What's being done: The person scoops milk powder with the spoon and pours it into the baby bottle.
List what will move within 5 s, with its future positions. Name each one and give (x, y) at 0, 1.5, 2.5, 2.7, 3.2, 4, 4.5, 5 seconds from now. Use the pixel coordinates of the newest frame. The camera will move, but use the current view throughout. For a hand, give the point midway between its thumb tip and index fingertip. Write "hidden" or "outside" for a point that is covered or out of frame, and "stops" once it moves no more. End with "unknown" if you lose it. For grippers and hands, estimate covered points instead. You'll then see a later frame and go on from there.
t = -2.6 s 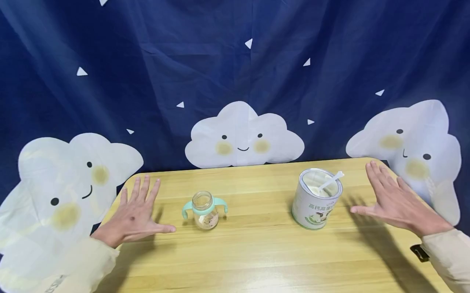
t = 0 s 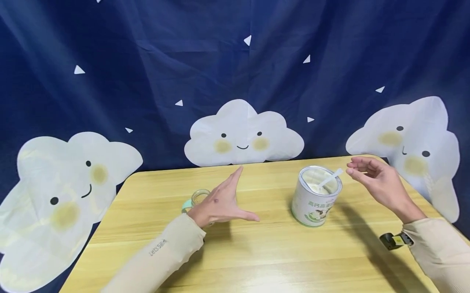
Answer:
left hand: (250, 190) (290, 189) (314, 189) stops
right hand: (348, 167) (341, 168) (333, 173) (330, 176) (327, 176) (346, 169) (347, 167) (348, 165)

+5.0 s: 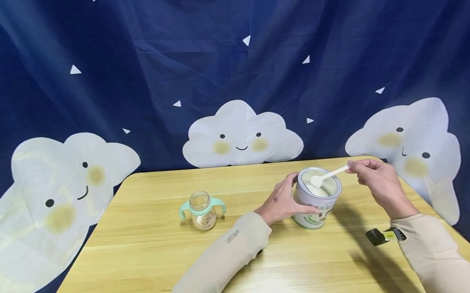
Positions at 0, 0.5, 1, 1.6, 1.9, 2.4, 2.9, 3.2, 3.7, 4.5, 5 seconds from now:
white plastic measuring spoon: (330, 175) (330, 170) (329, 168) (321, 167) (317, 165) (306, 164) (295, 164) (287, 165) (277, 165) (260, 168) (246, 171)
left hand: (310, 192) (300, 190) (292, 188) (280, 187) (275, 186) (267, 184) (260, 183) (252, 182) (242, 180) (227, 181) (213, 188)
right hand: (348, 166) (349, 161) (349, 158) (341, 157) (337, 154) (325, 154) (314, 155) (306, 156) (295, 158) (279, 162) (264, 165)

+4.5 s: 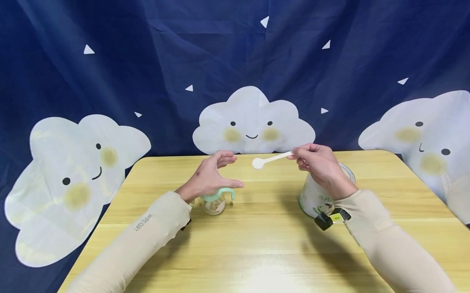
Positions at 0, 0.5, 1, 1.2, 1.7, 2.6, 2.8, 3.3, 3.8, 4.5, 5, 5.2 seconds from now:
white plastic measuring spoon: (272, 159) (257, 161) (243, 164) (236, 165) (225, 173) (222, 178) (223, 179) (229, 173) (241, 169) (260, 156) (276, 153) (285, 152)
left hand: (238, 170) (224, 176) (213, 183) (211, 185) (210, 188) (209, 188) (209, 188) (212, 184) (217, 180) (233, 173) (249, 171) (254, 169)
right hand: (292, 153) (277, 156) (262, 158) (255, 160) (241, 167) (239, 179) (239, 177) (246, 171) (261, 166) (279, 155) (298, 152) (307, 152)

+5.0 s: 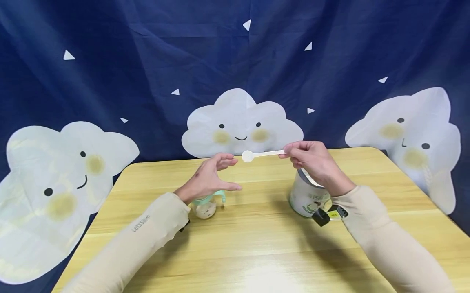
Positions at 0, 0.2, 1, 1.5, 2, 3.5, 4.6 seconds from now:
white plastic measuring spoon: (263, 154) (272, 153) (300, 154) (314, 157) (330, 159) (318, 176) (327, 170)
left hand: (237, 172) (242, 171) (267, 175) (284, 175) (298, 177) (310, 177) (310, 178)
right hand: (284, 152) (293, 152) (322, 153) (337, 155) (354, 159) (324, 172) (346, 165)

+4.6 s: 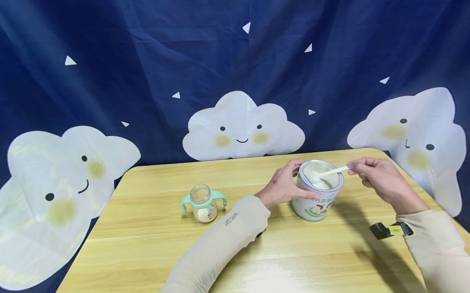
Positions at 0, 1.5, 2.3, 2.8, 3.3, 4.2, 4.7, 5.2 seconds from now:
white plastic measuring spoon: (329, 173) (335, 164) (321, 160) (308, 158) (293, 154) (265, 156) (249, 158) (231, 164)
left hand: (312, 180) (302, 178) (282, 174) (267, 169) (249, 168) (221, 173) (206, 182) (199, 188)
right hand: (349, 167) (358, 158) (344, 153) (329, 150) (314, 148) (285, 147) (267, 151) (249, 156)

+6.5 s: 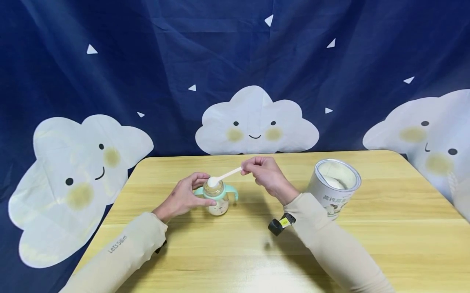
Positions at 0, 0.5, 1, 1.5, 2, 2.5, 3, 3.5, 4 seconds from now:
white plastic measuring spoon: (225, 175) (225, 179) (225, 180) (227, 174) (242, 167) (263, 160) (284, 158) (299, 159) (317, 160)
left hand: (211, 191) (211, 191) (211, 191) (210, 189) (216, 182) (227, 177) (244, 176) (260, 177) (276, 179)
right hand: (241, 168) (238, 173) (240, 176) (243, 170) (261, 163) (283, 159) (306, 157) (323, 157) (342, 159)

